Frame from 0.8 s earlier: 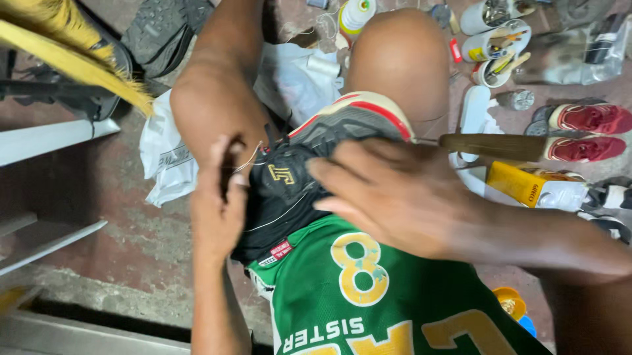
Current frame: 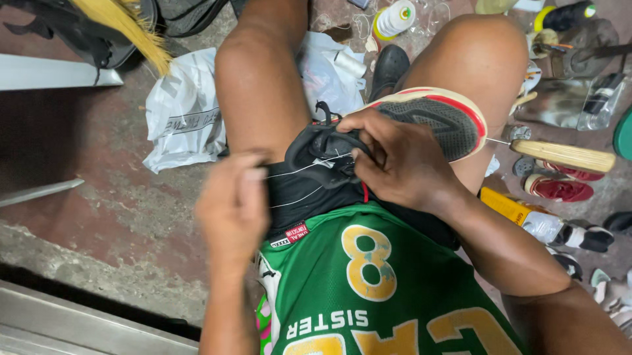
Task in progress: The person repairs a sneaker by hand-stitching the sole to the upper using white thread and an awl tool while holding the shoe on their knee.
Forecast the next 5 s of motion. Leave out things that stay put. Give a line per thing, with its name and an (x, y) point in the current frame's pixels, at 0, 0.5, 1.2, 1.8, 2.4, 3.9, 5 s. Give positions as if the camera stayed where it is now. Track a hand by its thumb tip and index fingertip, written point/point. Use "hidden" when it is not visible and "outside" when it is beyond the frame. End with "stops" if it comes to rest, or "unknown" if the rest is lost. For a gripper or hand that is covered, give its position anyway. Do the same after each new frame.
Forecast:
gray, black and red sneaker: (390, 133) (394, 136) (386, 135) (381, 135) (381, 137) (337, 160) (329, 156)
wooden-handled awl: (556, 154) (552, 163) (534, 150) (530, 146) (529, 146) hidden hidden
white stitching thread: (308, 167) (342, 169) (347, 175) (357, 173) (355, 179) hidden hidden
left hand: (250, 174)/(250, 160) (319, 179)/(314, 174) (313, 191)/(321, 192) (342, 184)/(342, 172) (343, 175)/(339, 177) (310, 198)/(319, 185) (310, 164)/(318, 151)
right hand: (356, 158)/(344, 128) (377, 165)/(367, 136) (392, 176)/(382, 151) (384, 178)/(375, 156) (379, 175)/(371, 153) (492, 164)/(501, 145) (477, 175)/(478, 160)

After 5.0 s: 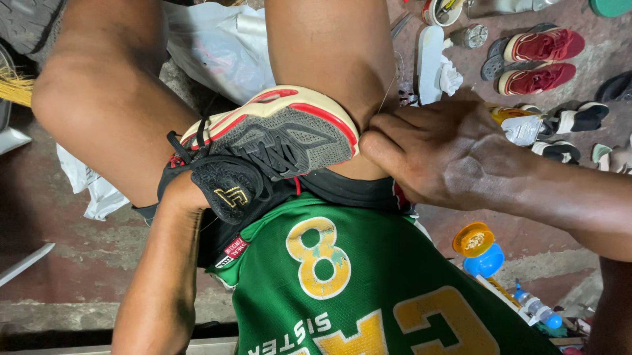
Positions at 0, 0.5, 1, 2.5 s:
gray, black and red sneaker: (265, 151) (256, 154) (251, 155) (247, 158)
white stitching thread: hidden hidden (371, 127) (356, 139)
left hand: (246, 167)/(252, 149) (231, 177)/(232, 160) (219, 175)/(222, 166) (155, 214)/(157, 197)
right hand: (390, 160)/(384, 144) (390, 141)/(377, 120) (375, 146)/(405, 116) (384, 150)/(412, 129)

